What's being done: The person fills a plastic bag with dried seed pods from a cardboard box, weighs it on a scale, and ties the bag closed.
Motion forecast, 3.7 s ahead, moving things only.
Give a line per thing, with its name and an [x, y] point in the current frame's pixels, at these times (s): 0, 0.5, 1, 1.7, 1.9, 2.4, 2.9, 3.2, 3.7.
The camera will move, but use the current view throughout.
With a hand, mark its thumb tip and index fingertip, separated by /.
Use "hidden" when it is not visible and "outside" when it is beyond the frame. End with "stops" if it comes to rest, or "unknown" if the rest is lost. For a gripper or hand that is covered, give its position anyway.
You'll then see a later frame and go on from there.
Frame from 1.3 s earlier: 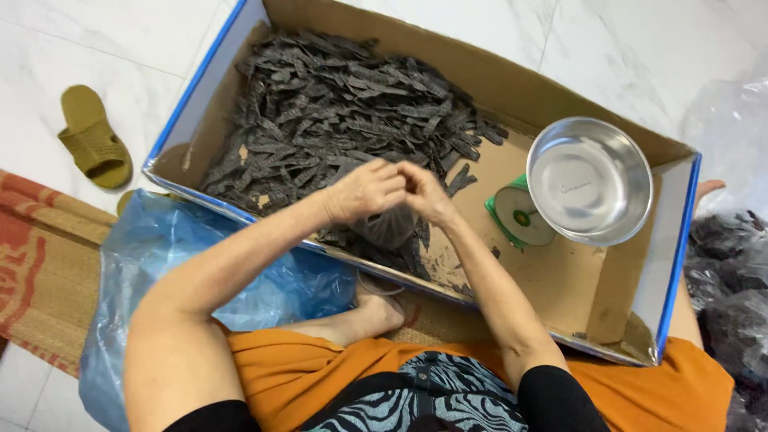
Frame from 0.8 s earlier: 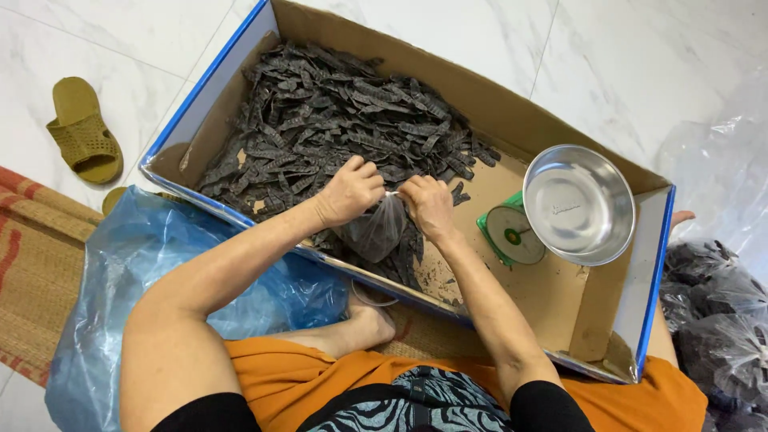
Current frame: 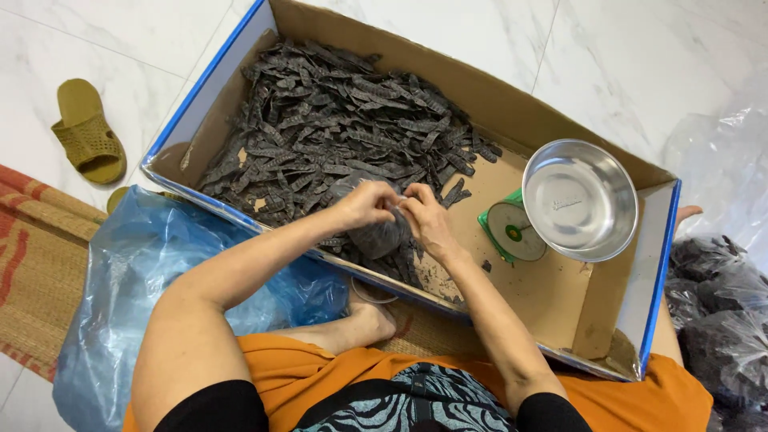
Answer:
clear plastic bag of dried seed pods: [376, 232] [377, 234] [382, 235] [384, 228] [385, 225] [385, 224] [388, 229] [381, 221] [366, 211]
left hand: [392, 214]/[394, 204] [395, 210]/[393, 202] [395, 212]/[397, 207] [390, 206]/[390, 204] [392, 205]/[391, 203] [393, 209]/[390, 206] [389, 224]/[392, 215] [387, 215]/[387, 197] [369, 195]/[370, 185]
right hand: [402, 211]/[404, 205] [396, 207]/[395, 202] [403, 204]/[403, 206] [399, 213]/[397, 213] [399, 211]/[395, 211] [401, 212]/[398, 209] [402, 217]/[406, 220] [392, 212]/[397, 219] [379, 203]/[389, 200]

